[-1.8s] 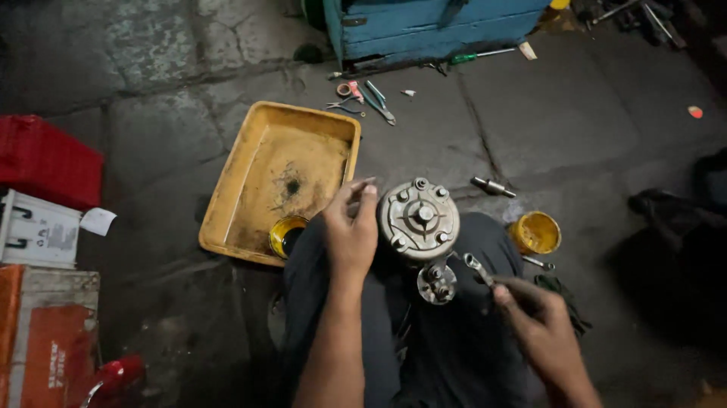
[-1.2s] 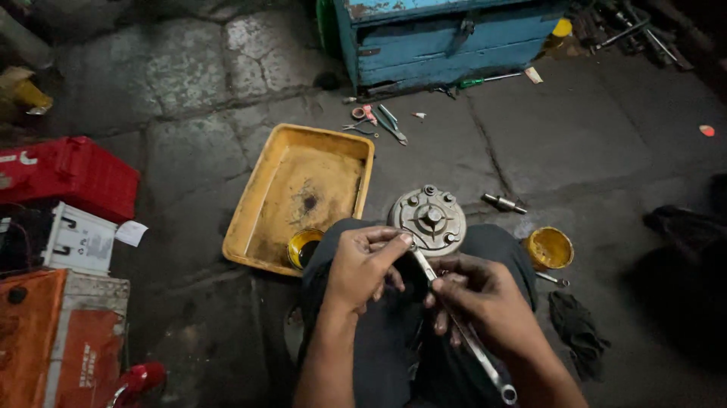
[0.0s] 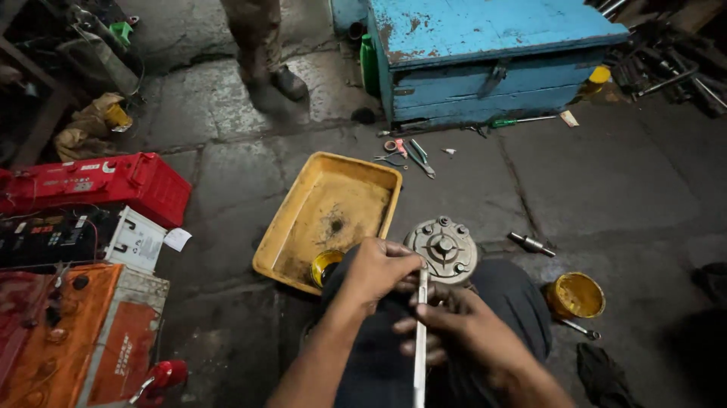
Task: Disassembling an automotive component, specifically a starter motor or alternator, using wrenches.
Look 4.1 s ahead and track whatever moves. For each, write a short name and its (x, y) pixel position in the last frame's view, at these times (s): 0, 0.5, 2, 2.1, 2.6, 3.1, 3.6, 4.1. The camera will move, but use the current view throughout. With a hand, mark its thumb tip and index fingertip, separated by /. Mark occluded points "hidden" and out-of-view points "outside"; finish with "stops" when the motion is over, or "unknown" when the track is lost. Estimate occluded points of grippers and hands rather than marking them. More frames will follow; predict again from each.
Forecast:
long silver ring wrench: (421, 340) (503, 317) (462, 342) (423, 346) (489, 313) (458, 337) (473, 333) (484, 316)
right hand: (418, 307)/(407, 300) (460, 285)/(447, 292) (431, 301)/(420, 305) (415, 304)/(400, 298) (448, 282)/(434, 291) (433, 298)/(422, 307) (438, 291)/(424, 304) (442, 288)/(432, 301)

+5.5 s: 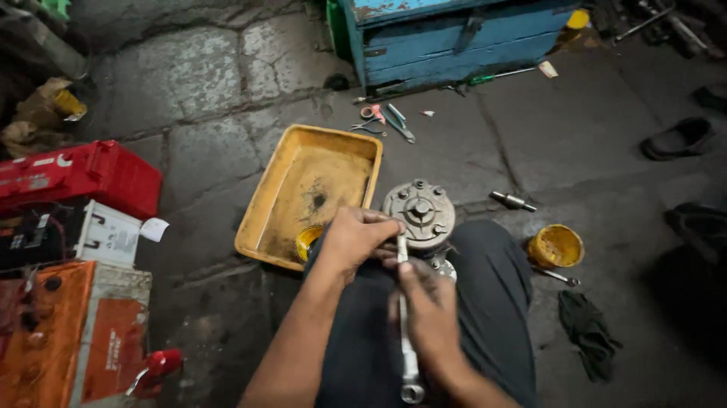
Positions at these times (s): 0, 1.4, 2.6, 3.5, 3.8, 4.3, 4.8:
long silver ring wrench: (406, 314) (495, 216) (496, 210) (491, 204) (462, 252) (481, 194) (481, 255)
right hand: (400, 268)/(383, 273) (495, 217)/(467, 224) (484, 208)/(459, 214) (477, 202)/(454, 217) (481, 251)/(474, 245) (469, 191)/(452, 214) (492, 236)/(467, 231)

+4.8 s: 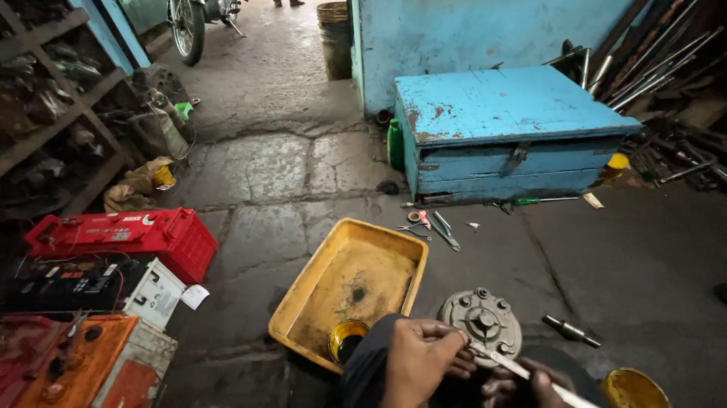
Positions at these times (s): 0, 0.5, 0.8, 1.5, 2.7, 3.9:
long silver ring wrench: (536, 382) (493, 376) (557, 352) (522, 367) (539, 380) (570, 389)
left hand: (462, 332)/(466, 339) (458, 332)/(461, 336) (460, 329)/(464, 333) (462, 334)/(466, 340) (469, 336)/(474, 344) (461, 345)/(455, 356)
right hand: (549, 361)/(519, 352) (523, 394)/(476, 372) (555, 344)/(523, 334) (537, 361)/(510, 357) (549, 369)/(508, 357) (555, 375)/(528, 368)

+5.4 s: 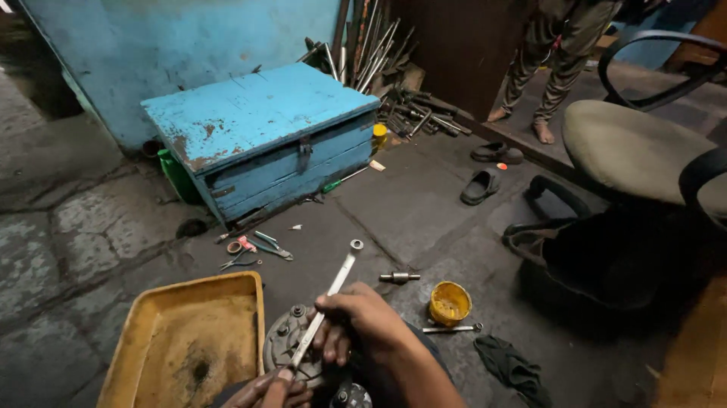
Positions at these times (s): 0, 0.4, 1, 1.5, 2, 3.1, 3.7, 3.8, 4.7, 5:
long silver ring wrench: (324, 307) (311, 313) (353, 314) (368, 320) (361, 315) (332, 295) (393, 359) (391, 366) (335, 303) (389, 364)
left hand: (280, 379)/(282, 371) (271, 380)/(290, 384) (293, 365)/(302, 365) (291, 360)/(300, 361) (297, 361)/(306, 362) (294, 360)/(304, 361) (294, 356)/(306, 357) (293, 357)/(305, 359) (289, 367)/(300, 369) (291, 359)/(302, 361)
right hand: (325, 298)/(316, 318) (308, 306)/(306, 327) (346, 315)/(341, 328) (365, 317)/(352, 339) (365, 301)/(354, 316) (330, 285)/(326, 302) (377, 351)/(364, 357) (382, 360)/(371, 354) (332, 298)/(328, 316) (377, 354)/(359, 354)

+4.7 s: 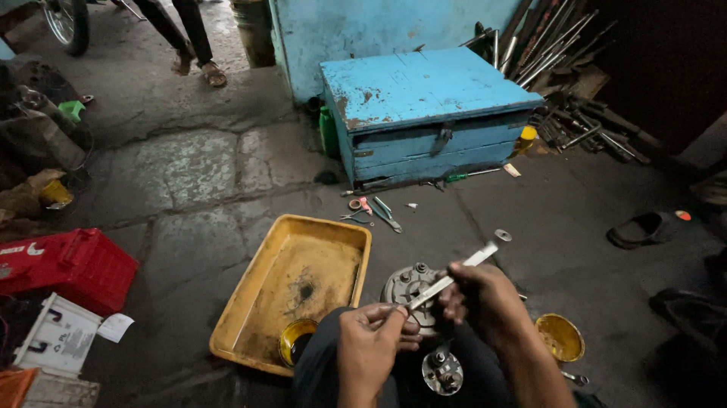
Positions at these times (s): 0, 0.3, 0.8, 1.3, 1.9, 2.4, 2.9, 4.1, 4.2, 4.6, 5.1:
long silver ring wrench: (457, 272) (497, 348) (463, 263) (475, 281) (479, 281) (466, 268) (493, 302) (498, 349) (504, 350) (465, 265) (496, 342)
left hand: (402, 307)/(410, 313) (408, 301)/(415, 307) (407, 302)/(415, 306) (408, 303)/(413, 304) (410, 301)/(417, 306) (415, 307)/(422, 318) (416, 300)/(422, 306) (416, 304)/(424, 307) (417, 304)/(423, 307) (413, 305)/(420, 307) (411, 303)/(419, 305)
right hand: (456, 266)/(445, 281) (488, 333)/(468, 326) (464, 255)/(451, 267) (474, 271)/(461, 289) (484, 273)/(471, 283) (464, 262)/(457, 282) (484, 298)/(470, 306) (495, 337)/(473, 333) (503, 340)/(482, 333) (469, 256)/(458, 267) (493, 331)/(471, 329)

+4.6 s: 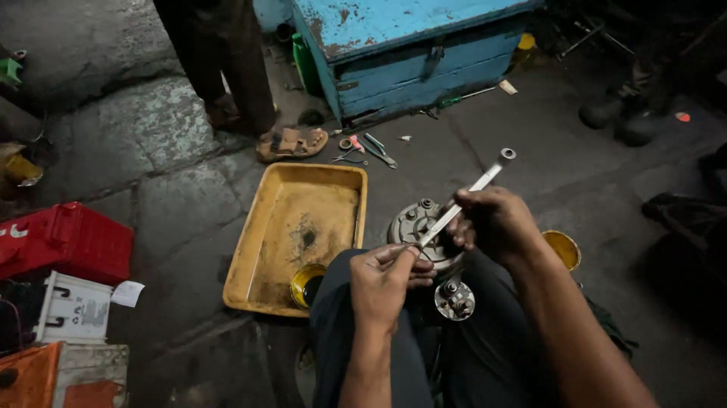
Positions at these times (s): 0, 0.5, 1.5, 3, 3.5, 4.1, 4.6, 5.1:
long silver ring wrench: (462, 202) (499, 273) (450, 192) hidden hidden (461, 204) (465, 196) (497, 287)
right hand: (465, 192)/(455, 204) (495, 263)/(473, 264) (447, 183)/(444, 198) unknown

